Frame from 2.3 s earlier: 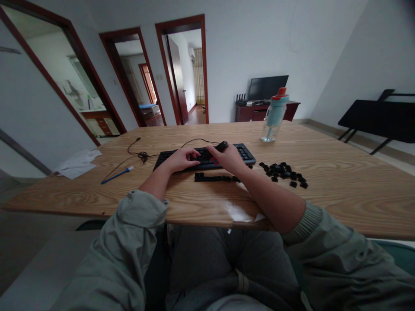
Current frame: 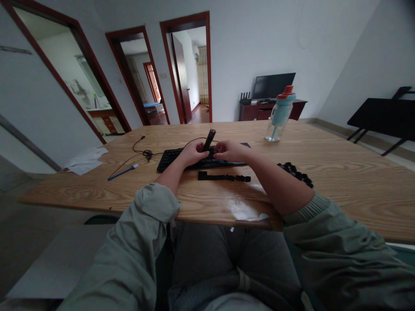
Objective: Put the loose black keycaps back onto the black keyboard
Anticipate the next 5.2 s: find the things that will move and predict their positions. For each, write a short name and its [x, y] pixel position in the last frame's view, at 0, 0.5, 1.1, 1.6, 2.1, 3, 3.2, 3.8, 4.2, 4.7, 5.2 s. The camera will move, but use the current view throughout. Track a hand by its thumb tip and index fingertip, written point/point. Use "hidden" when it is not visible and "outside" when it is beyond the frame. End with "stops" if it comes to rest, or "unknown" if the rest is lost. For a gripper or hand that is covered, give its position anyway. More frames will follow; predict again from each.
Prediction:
black stick-shaped tool: [209, 141] [210, 140] [202, 139] [192, 137] [186, 133] [187, 132] [191, 133] [206, 140] [207, 141] [210, 143] [232, 129]
left hand: [210, 154]/[209, 152] [211, 148]/[211, 149] [208, 143]/[205, 150] [202, 138]/[201, 148] [197, 131]/[197, 145] [200, 135]/[195, 144] [203, 140]/[200, 144] [211, 147]/[210, 143] [208, 147]/[208, 143] [208, 150]/[211, 145] [208, 150]/[205, 151]
right hand: [215, 157]/[213, 154] [212, 163]/[210, 163] [207, 164]/[203, 164] [205, 162]/[200, 162] [207, 158]/[200, 154] [207, 160]/[204, 155] [208, 153]/[205, 150] [213, 143]/[209, 146] [207, 146]/[208, 148] [206, 150]/[208, 147] [226, 127]/[224, 131]

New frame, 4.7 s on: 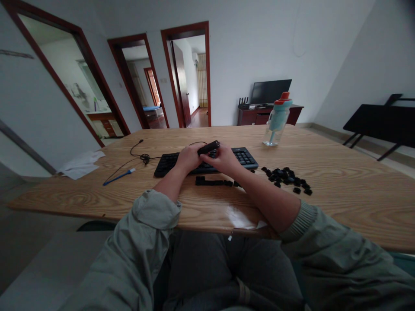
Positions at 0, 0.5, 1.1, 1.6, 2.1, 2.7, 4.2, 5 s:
black stick-shaped tool: [208, 148] [229, 134] [217, 146] [217, 149] [234, 146] [259, 146] [255, 150] [266, 141]
left hand: [205, 154]/[209, 149] [206, 155]/[203, 156] [206, 154]/[208, 153] [211, 158]/[212, 155] [202, 166]/[203, 164] [200, 167]/[202, 165] [200, 169]/[203, 170] [197, 170]/[203, 167]
right hand: [203, 155]/[205, 152] [224, 132]/[221, 136] [209, 150]/[214, 157] [211, 155]/[215, 160] [227, 150]/[227, 151] [248, 150]/[248, 151] [246, 154]/[251, 159] [256, 145]/[256, 145]

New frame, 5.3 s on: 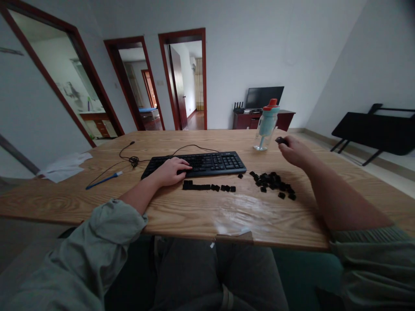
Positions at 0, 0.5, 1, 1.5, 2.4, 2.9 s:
black stick-shaped tool: [282, 141] [280, 160] [282, 162] [285, 164] stops
small black keycap: [240, 175] [240, 175] [240, 175] [235, 174] [215, 166] [212, 167]
left hand: [185, 173]/[193, 170] [184, 173]/[192, 172] [185, 164]/[189, 163] [196, 156]/[199, 156] [213, 169]/[217, 165] [214, 172]/[217, 166]
right hand: [278, 146]/[277, 145] [277, 164]/[275, 160] [259, 172]/[260, 173] [238, 179]/[237, 179] [216, 168]/[215, 171] [212, 169]/[211, 171]

